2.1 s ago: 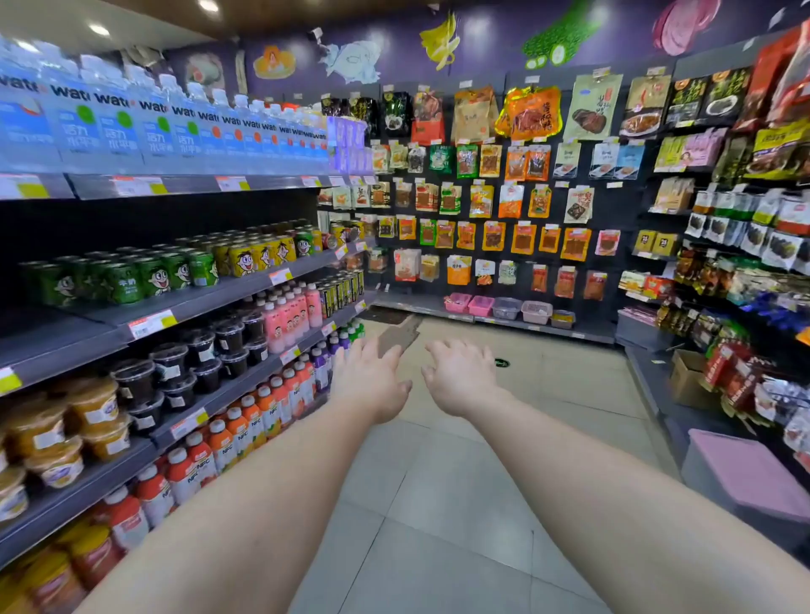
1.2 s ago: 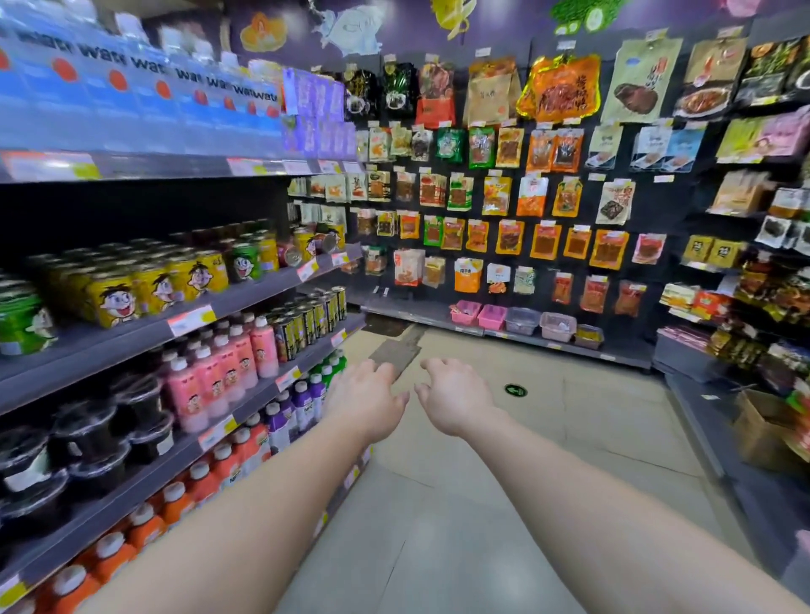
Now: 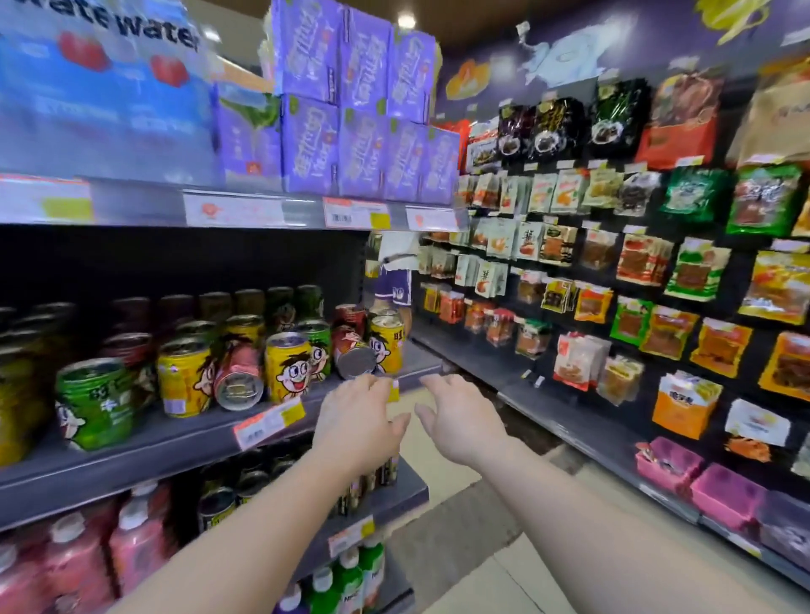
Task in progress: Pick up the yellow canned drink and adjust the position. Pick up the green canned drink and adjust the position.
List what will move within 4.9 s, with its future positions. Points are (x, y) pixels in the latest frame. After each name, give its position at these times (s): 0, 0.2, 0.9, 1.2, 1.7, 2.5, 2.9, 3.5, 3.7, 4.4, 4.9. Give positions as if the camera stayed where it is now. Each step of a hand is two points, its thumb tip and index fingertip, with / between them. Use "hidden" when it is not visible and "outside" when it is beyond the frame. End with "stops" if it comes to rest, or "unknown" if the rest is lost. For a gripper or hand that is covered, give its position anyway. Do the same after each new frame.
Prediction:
yellow cartoon-face milk can: (387, 344) (387, 344) (387, 344) (390, 341) (390, 341) (400, 335) (399, 329) (399, 329) (399, 329) (398, 337) (366, 345)
green cartoon-face milk can: (315, 349) (315, 349) (315, 349) (315, 349) (315, 349) (315, 349) (315, 349) (323, 345) (320, 346) (411, 273) (416, 314)
left hand: (409, 409)/(391, 378) (412, 371)/(394, 345) (408, 334)/(376, 309) (411, 335)/(375, 310) (410, 336)/(374, 309) (416, 338)/(377, 315) (321, 341)/(270, 324) (315, 349)/(266, 335) (315, 351)/(268, 344) (408, 325)/(363, 295) (387, 335)/(356, 314)
right hand: (418, 401)/(422, 376) (416, 363)/(415, 344) (407, 329)/(402, 303) (401, 328)/(397, 300) (394, 339)/(374, 305) (388, 334)/(368, 303) (385, 290)/(375, 277) (316, 336)/(314, 309) (308, 344)/(314, 315) (397, 270)/(401, 267) (402, 321)/(404, 301)

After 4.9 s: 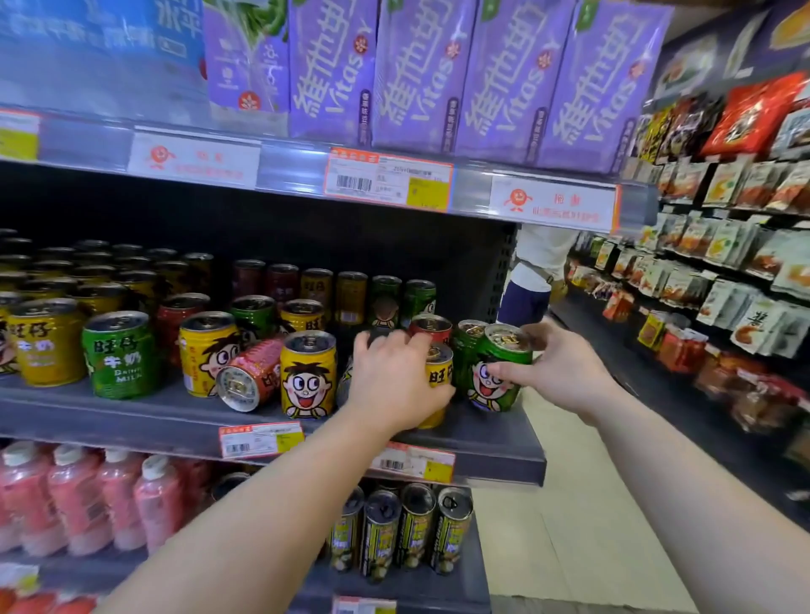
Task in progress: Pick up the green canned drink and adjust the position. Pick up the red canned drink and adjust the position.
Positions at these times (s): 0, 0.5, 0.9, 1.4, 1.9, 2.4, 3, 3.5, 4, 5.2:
yellow cartoon-face milk can: (434, 384) (418, 381) (423, 346) (311, 369) (298, 378) (289, 372) (282, 366) stops
green cartoon-face milk can: (499, 367) (471, 373) stops
yellow cartoon-face milk can: (309, 373) (308, 373) (324, 364) (327, 352) (330, 339) stops
red cartoon-face milk can: (251, 375) (253, 372) (255, 370) (258, 368) (250, 362) (237, 368) (235, 366) (236, 368) (235, 367) (214, 365)
red cartoon-face milk can: (389, 390) (389, 390) (389, 390) hidden hidden hidden (384, 378) (367, 379) (375, 343) (357, 377)
green cartoon-face milk can: (121, 354) (121, 354) (121, 354) (121, 354) (121, 354) (121, 354) (121, 354) (121, 354) (121, 354) (104, 344)
left hand: (456, 382)/(427, 336) (334, 376)/(309, 307) (338, 383)/(318, 323) (252, 383)/(228, 343) (268, 375)/(226, 352) (264, 369)/(212, 313) (262, 370)/(207, 317) (262, 372)/(204, 318) (262, 388)/(218, 360) (151, 363)/(118, 322)
right hand: (486, 369)/(512, 336) (392, 373)/(431, 328) (390, 347)/(429, 300) (276, 371)/(323, 328) (265, 381)/(315, 330) (290, 376)/(331, 325) (354, 349)/(413, 322) (337, 398)/(382, 354) (358, 374)/(393, 329) (185, 357)/(256, 301)

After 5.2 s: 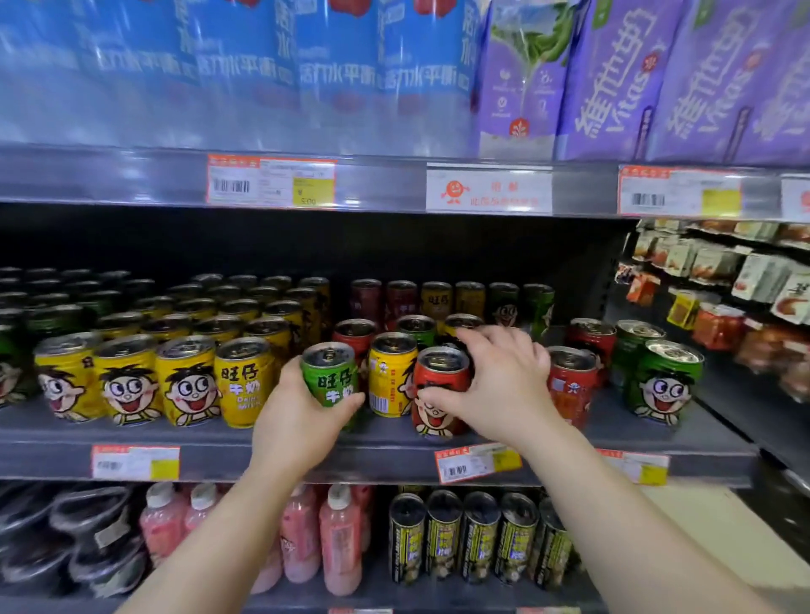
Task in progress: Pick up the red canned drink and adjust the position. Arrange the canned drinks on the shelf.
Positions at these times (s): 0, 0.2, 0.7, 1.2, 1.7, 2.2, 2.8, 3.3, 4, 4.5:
green cartoon-face milk can: (330, 380) (369, 373) (674, 407) (709, 396) (713, 394) (726, 389) stops
green cartoon-face milk can: (416, 329) (416, 329) (416, 329) (416, 329) (416, 329) (422, 321) (428, 311) (616, 317) (643, 394) hidden
left hand: (361, 393)/(311, 356) (403, 391)/(366, 336) (644, 439)/(574, 352) (634, 428)/(598, 366) (618, 427)/(584, 363) (468, 307)/(451, 278) (455, 331)/(427, 290) (660, 340)/(607, 262) (522, 402)/(498, 331) (464, 422)/(426, 375)
right hand: (418, 385)/(454, 322) (406, 379)/(431, 320) (627, 405)/(640, 364) (662, 383)/(699, 359) (670, 384)/(705, 366) (597, 340)/(608, 314) (562, 367)/(572, 329) (579, 356)/(619, 269) (617, 387)/(656, 336) (541, 383)/(571, 350)

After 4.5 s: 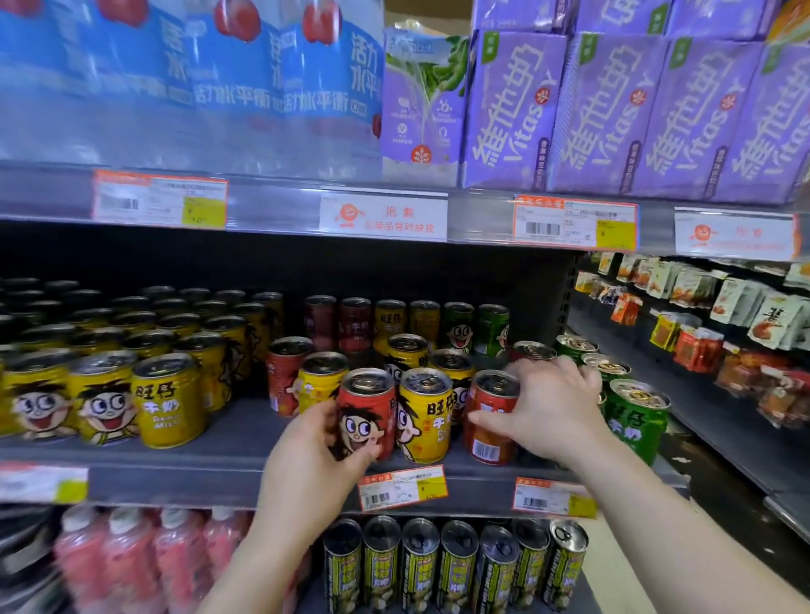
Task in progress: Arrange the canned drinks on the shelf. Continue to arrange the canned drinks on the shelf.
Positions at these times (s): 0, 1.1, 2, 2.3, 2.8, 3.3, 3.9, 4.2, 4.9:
red cartoon-face milk can: (366, 413) (383, 411) (383, 411) (383, 411) hidden hidden (376, 401) (376, 411) (376, 411)
red cartoon-face milk can: (492, 417) (263, 406) (284, 401) (284, 405) (284, 405) (284, 405) (284, 405) (287, 402) (292, 407)
yellow cartoon-face milk can: (321, 381) (320, 395) (503, 364) (497, 406) stops
red cartoon-face milk can: (532, 353) (532, 353) (532, 353) (532, 353) (532, 353) (528, 363) (499, 306) (377, 318) (348, 378)
left hand: (383, 448)/(350, 397) (278, 425)/(247, 391) (314, 403)/(251, 358) (430, 427)/(390, 367) (451, 414)/(427, 360) (456, 414)/(424, 369) (415, 431)/(343, 357) (300, 421)/(260, 376) (311, 419)/(265, 343)
right hand: (464, 408)/(503, 374) (295, 365)/(342, 326) (487, 353)/(520, 343) (477, 397)/(508, 364) (553, 331)/(554, 326) (514, 371)/(538, 335) (479, 314)/(505, 291) (359, 324)/(392, 290) (319, 363)/(369, 352)

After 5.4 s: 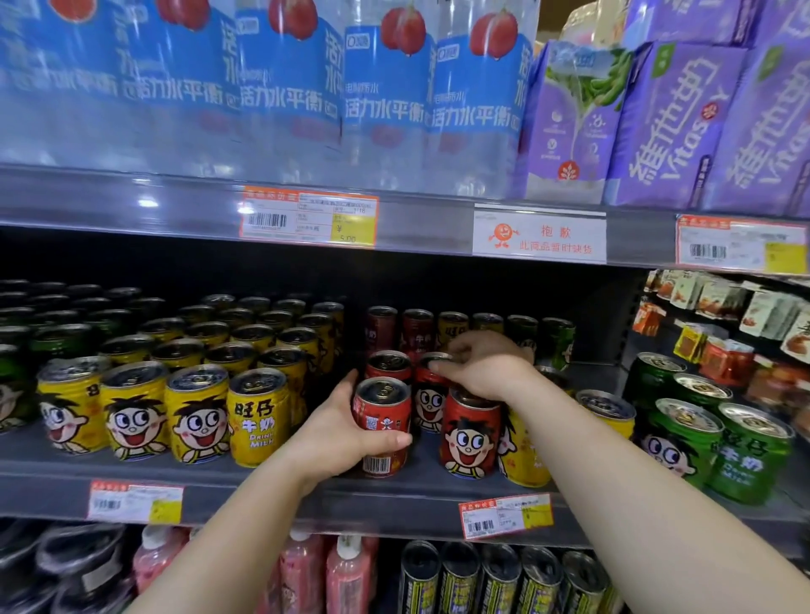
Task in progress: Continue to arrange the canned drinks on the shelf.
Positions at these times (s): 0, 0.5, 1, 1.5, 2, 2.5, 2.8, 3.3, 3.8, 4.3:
yellow cartoon-face milk can: (521, 449) (521, 449) (521, 449) (521, 449) (521, 449) (524, 434) (509, 433) (501, 430) (509, 431) (508, 437)
yellow cartoon-face milk can: (551, 385) (551, 385) (551, 385) (551, 385) (551, 385) (551, 385) (551, 390) (562, 383) (580, 380) (580, 380)
red cartoon-face milk can: (471, 432) (447, 421) (446, 421) (449, 426) (454, 421) stops
red cartoon-face milk can: (382, 425) (380, 421) (391, 420) (394, 421) (392, 423) (495, 410) stops
yellow cartoon-face milk can: (605, 413) (605, 413) (605, 413) (605, 413) (605, 413) (605, 413) (605, 413) (605, 413) (608, 439) (595, 436)
red cartoon-face milk can: (434, 389) (437, 365) stops
left hand: (411, 438)/(358, 364) (413, 451)/(356, 390) (407, 446)/(370, 391) (421, 450)/(376, 398) (398, 422)/(345, 372) (568, 433)/(527, 375) (580, 450)/(506, 384) (555, 455)/(522, 407) (571, 461)/(524, 402) (561, 472)/(532, 414)
right hand: (426, 355)/(448, 344) (429, 400)/(453, 376) (445, 398)/(465, 398) (429, 404)/(476, 399) (505, 351)/(509, 356) (587, 362)/(601, 363) (560, 386)/(538, 350) (568, 382)/(539, 351) (623, 440)/(574, 382) (605, 428)/(587, 390)

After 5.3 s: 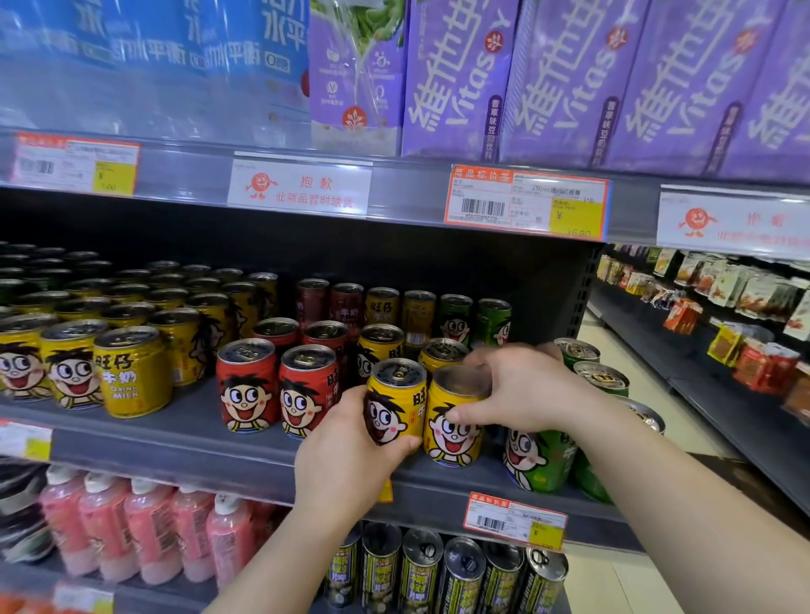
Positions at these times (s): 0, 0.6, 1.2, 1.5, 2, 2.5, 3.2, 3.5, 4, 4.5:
red cartoon-face milk can: (247, 385) (247, 385) (247, 385) (247, 385) (247, 385) (247, 385) (247, 385) (247, 385) (211, 363) (181, 344)
red cartoon-face milk can: (325, 337) (325, 337) (325, 337) (325, 337) (325, 337) (325, 337) (325, 337) (325, 337) (346, 338) (349, 338)
yellow cartoon-face milk can: (381, 344) (381, 344) (381, 349) (382, 349) (409, 350) (408, 350) (410, 350) (408, 350) hidden hidden
left hand: (422, 431)/(381, 384) (413, 413)/(378, 354) (382, 357)/(381, 313) (385, 362)/(387, 337) (389, 369)/(404, 326) (391, 366)/(408, 338) (389, 364)/(404, 337) (354, 312)/(366, 302) (302, 411)/(293, 362) (307, 424)/(294, 361)
right hand: (442, 409)/(459, 366) (446, 380)/(463, 345) (433, 353)/(435, 320) (432, 359)/(444, 331) (451, 357)/(462, 330) (454, 355)/(473, 346) (466, 350)/(476, 334) (453, 334)/(454, 316) (342, 332)/(361, 309) (346, 335)/(363, 322)

